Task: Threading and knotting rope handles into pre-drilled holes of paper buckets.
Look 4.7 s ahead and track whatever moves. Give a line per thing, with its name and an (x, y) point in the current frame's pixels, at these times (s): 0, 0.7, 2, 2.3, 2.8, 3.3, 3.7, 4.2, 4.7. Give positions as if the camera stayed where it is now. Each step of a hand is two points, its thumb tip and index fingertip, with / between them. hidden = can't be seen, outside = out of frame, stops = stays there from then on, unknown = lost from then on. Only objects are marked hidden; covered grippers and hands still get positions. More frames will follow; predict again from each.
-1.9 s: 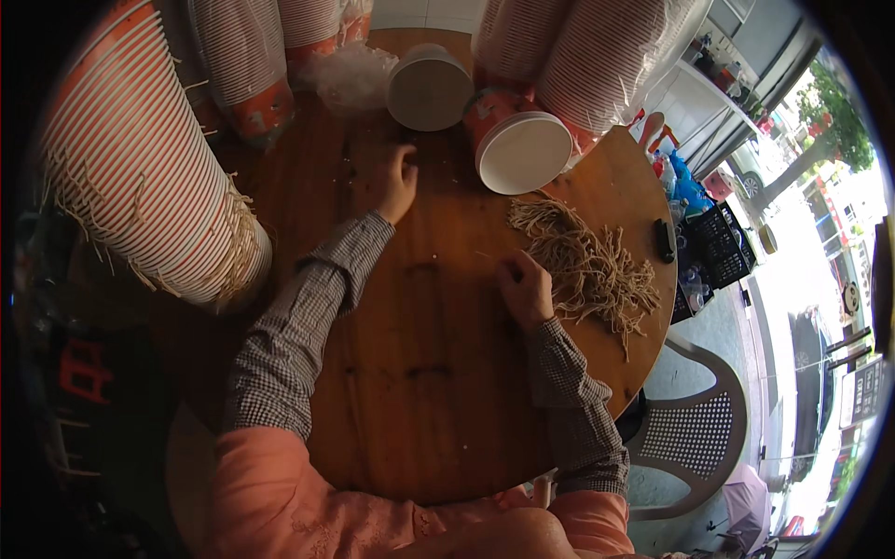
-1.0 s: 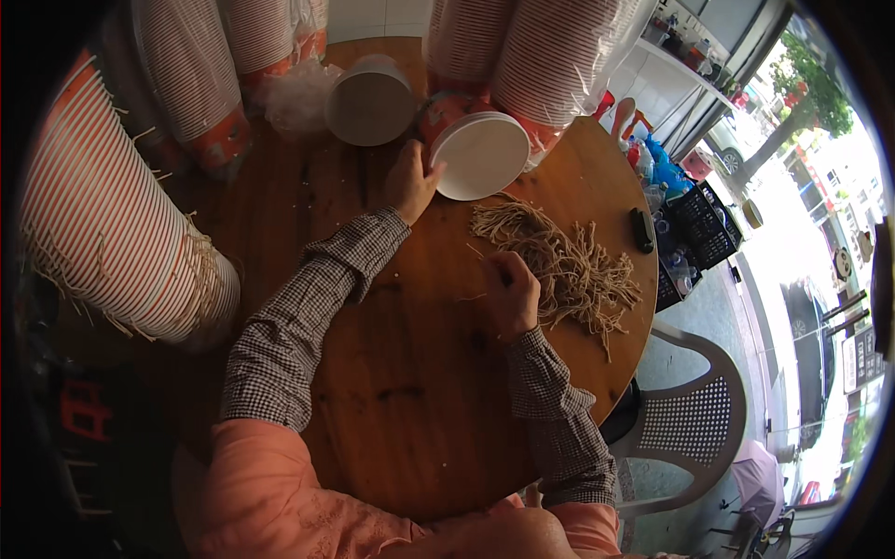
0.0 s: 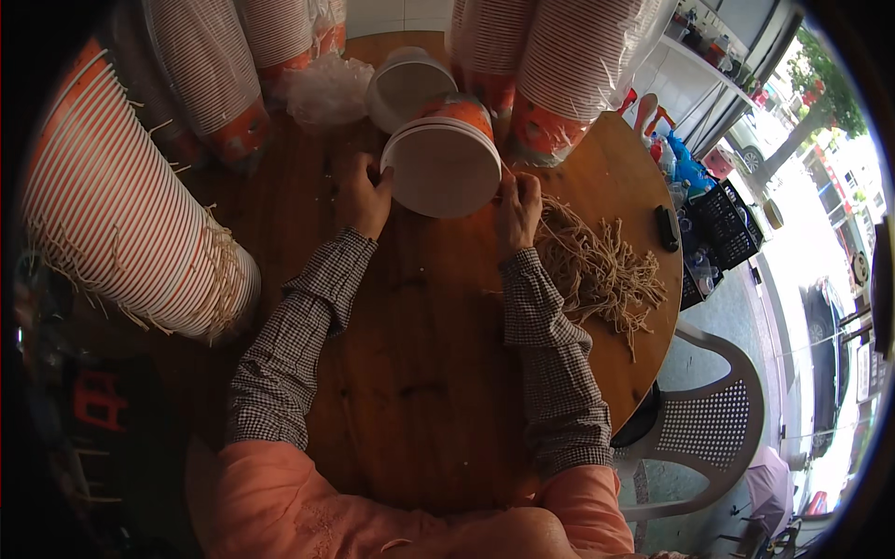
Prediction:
orange paper bucket: (442, 168) (434, 166) (370, 243) (376, 248) (378, 249) (368, 262) (359, 263) (362, 259) (369, 248)
short stack of orange paper buckets: (456, 115) (433, 103) (480, 175) stops
tan rope handle: (509, 173) (507, 176) (499, 310) (505, 313) (510, 312) (510, 312) (504, 308) (497, 309) (502, 292)
left hand: (389, 168)/(374, 165) (384, 177)/(370, 169) (395, 308)/(388, 285) (401, 322)/(396, 298) (407, 329)/(403, 303) (419, 327)/(416, 298) (407, 314)/(407, 300) (434, 330)/(431, 323) (418, 313)/(414, 315)
right hand: (510, 173)/(507, 176) (520, 179)/(508, 182) (433, 308)/(428, 307) (439, 312)/(435, 313) (439, 319)/(437, 317) (437, 314)/(434, 312) (428, 319)/(427, 312) (428, 334)/(422, 314) (594, 262)/(597, 253)

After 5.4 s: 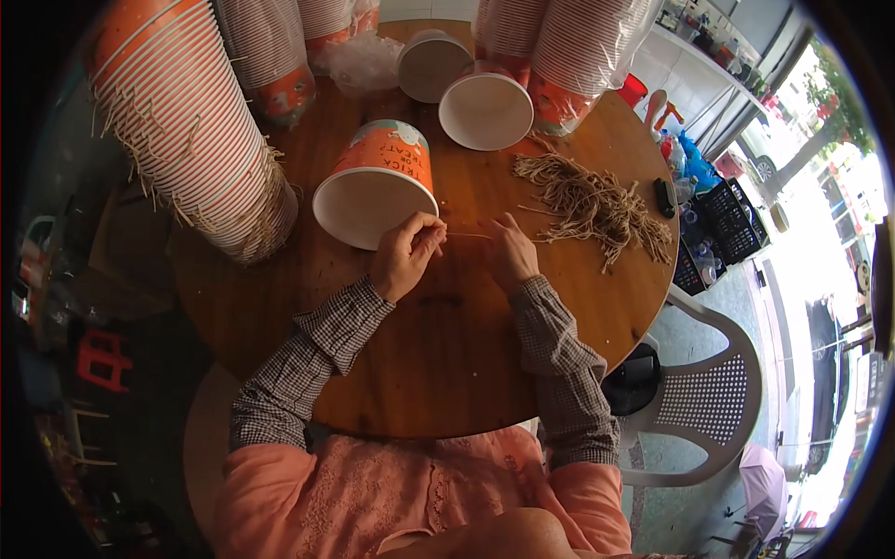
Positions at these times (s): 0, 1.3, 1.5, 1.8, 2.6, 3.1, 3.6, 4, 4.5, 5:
orange paper bucket: (378, 186) (421, 220) (440, 246) (451, 269) (442, 326) (454, 326) stops
tan rope handle: (470, 235) (464, 244) (466, 249) (453, 231) (509, 265) (532, 259) (526, 261) (526, 259) (520, 235) (526, 255)
left hand: (443, 229)/(442, 227) (454, 252)/(457, 248) (437, 226)/(442, 232) (435, 215)/(441, 224) (502, 269)/(496, 262) (519, 234)/(518, 229) (512, 242)/(507, 244) (527, 239)/(525, 247) (514, 227)/(512, 228) (518, 242)/(518, 233)
right hand: (483, 237)/(486, 227) (479, 218)/(476, 202) (501, 238)/(500, 224) (472, 249)/(479, 230) (549, 259)/(554, 251) (571, 263)/(579, 256) (562, 263)/(565, 258) (535, 241)/(535, 234) (525, 249)/(525, 243) (535, 241)/(537, 234)

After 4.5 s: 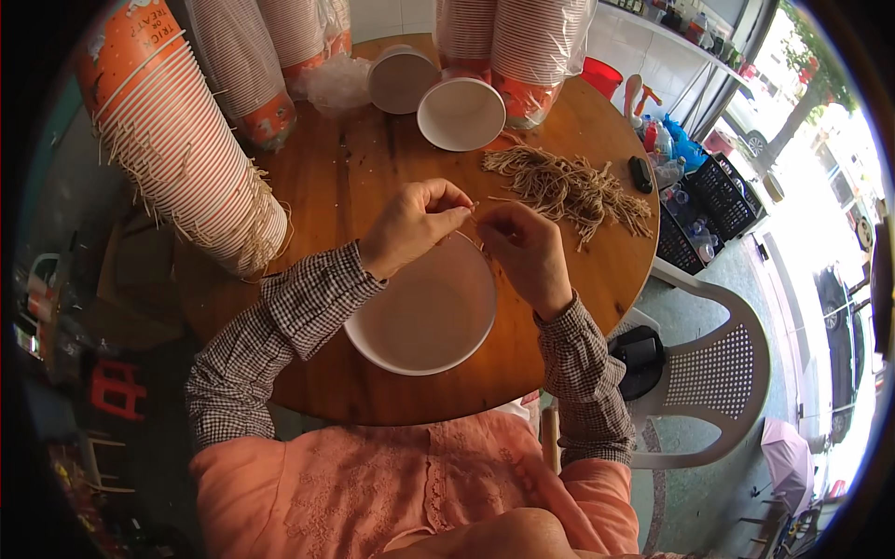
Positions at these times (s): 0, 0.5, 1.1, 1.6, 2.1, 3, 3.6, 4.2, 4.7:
orange paper bucket: (421, 305) (421, 305) (421, 305) (421, 305) (421, 305) (421, 305) (421, 310) (510, 270) (518, 263)
tan rope handle: (478, 217) (486, 234) (474, 227) (484, 228) (487, 232) (462, 248) (525, 213) (554, 224) (559, 273)
left hand: (470, 209)/(470, 211) (476, 223)/(476, 216) (468, 205)/(476, 211) (471, 217)/(471, 220) (463, 233)/(458, 236) (489, 218)/(487, 213) (466, 241)/(459, 235) (511, 260)/(517, 243) (512, 307)/(527, 264)
right hand: (484, 229)/(484, 224) (492, 220)/(494, 213) (481, 225)/(488, 204) (498, 216)/(497, 210) (515, 206)/(512, 203) (494, 199)/(490, 198) (615, 147)/(613, 140) (605, 215)/(592, 185) (631, 244)/(625, 230)

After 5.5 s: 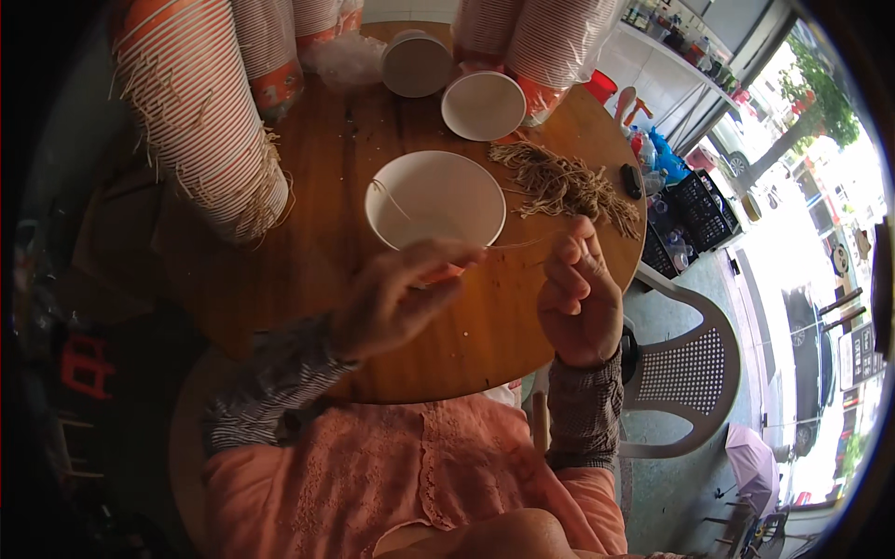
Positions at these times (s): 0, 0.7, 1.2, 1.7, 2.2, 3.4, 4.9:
orange paper bucket: (435, 208) (435, 208) (435, 208) (435, 208) (435, 208) (440, 219) (435, 246)
tan rope handle: (487, 247) (478, 256) (484, 273) (475, 294) (476, 293) (496, 177) (483, 221)
left hand: (458, 281)/(480, 255) (490, 277)/(486, 304) (489, 285)/(474, 287) (470, 270)/(451, 293) (475, 288)/(464, 285) (440, 256)/(451, 231) (414, 301)/(425, 289)
right hand: (589, 248)/(583, 212) (540, 274)/(531, 259) (517, 294)/(509, 272) (487, 305)/(485, 307) (488, 301)/(483, 295) (500, 253)/(495, 251) (481, 287)/(485, 283)

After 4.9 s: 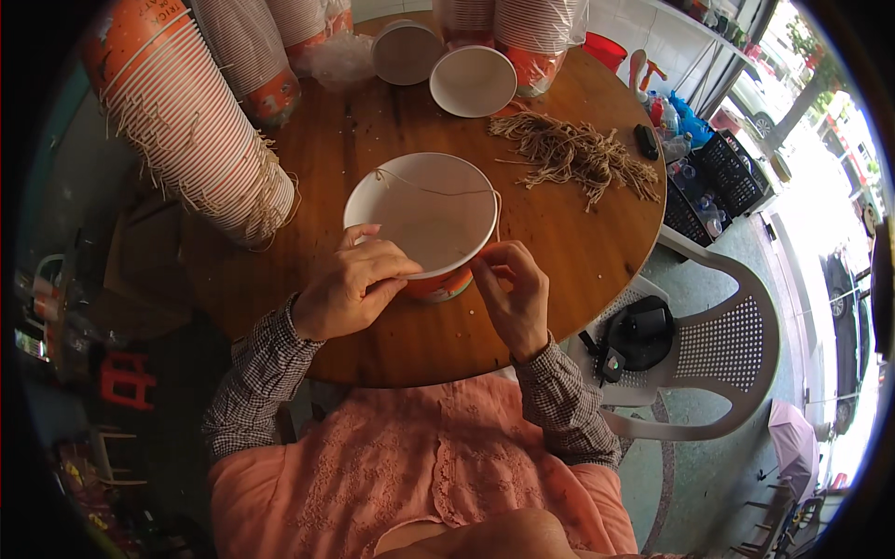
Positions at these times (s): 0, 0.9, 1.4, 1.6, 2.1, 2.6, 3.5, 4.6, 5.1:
orange paper bucket: (422, 224) (423, 221) (427, 218) (425, 212) (411, 203) (434, 210) stops
tan rope handle: (473, 193) (473, 197) (426, 196) (427, 186) (448, 191) (451, 198) (459, 201) (459, 177) (461, 192)
left hand: (406, 281)/(415, 267) (460, 258)/(461, 257) (445, 256)/(452, 250) (430, 237)/(433, 229) (444, 240)/(448, 225) (451, 234)/(448, 231) (460, 240)/(464, 241) stops
right hand: (477, 262)/(481, 257) (477, 271)/(481, 262) (467, 242)/(462, 224) (457, 244)/(452, 231) (462, 236)/(461, 225) (483, 242)/(481, 219) (480, 270)/(482, 257) (467, 250)/(462, 241) (473, 238)/(471, 226)

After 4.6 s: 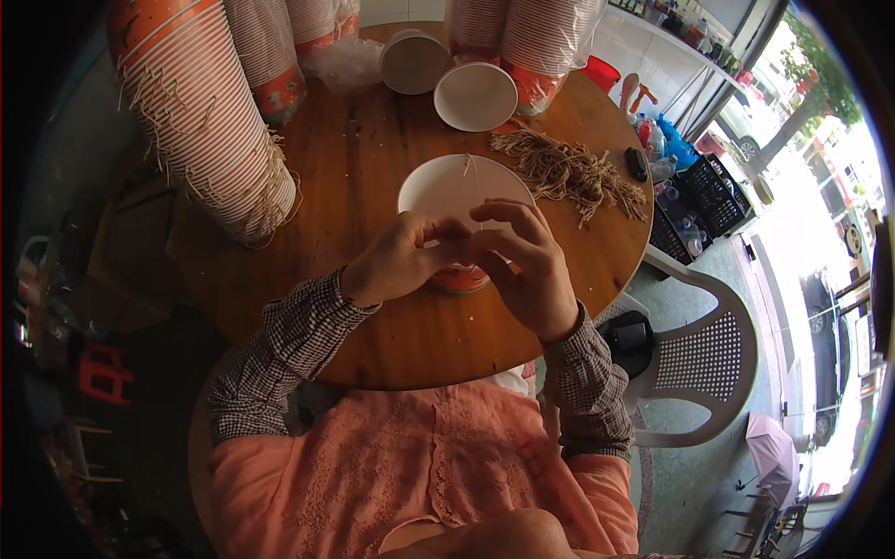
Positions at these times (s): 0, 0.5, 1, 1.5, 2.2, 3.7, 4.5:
tan rope handle: (475, 187) (475, 202) (480, 203) (480, 204) (480, 204) (476, 211) (474, 235)
left hand: (471, 246)/(477, 245) (471, 250)/(478, 247) (464, 240)/(470, 238) (464, 241)/(461, 235) (463, 243)/(469, 242) (478, 266)/(475, 258) (453, 261)/(454, 257)
right hand: (480, 256)/(477, 247) (483, 246)/(482, 234) (476, 254)/(477, 244) (480, 254)/(484, 251) (485, 249)/(485, 242) (509, 235)/(509, 230) (489, 230)/(487, 223)

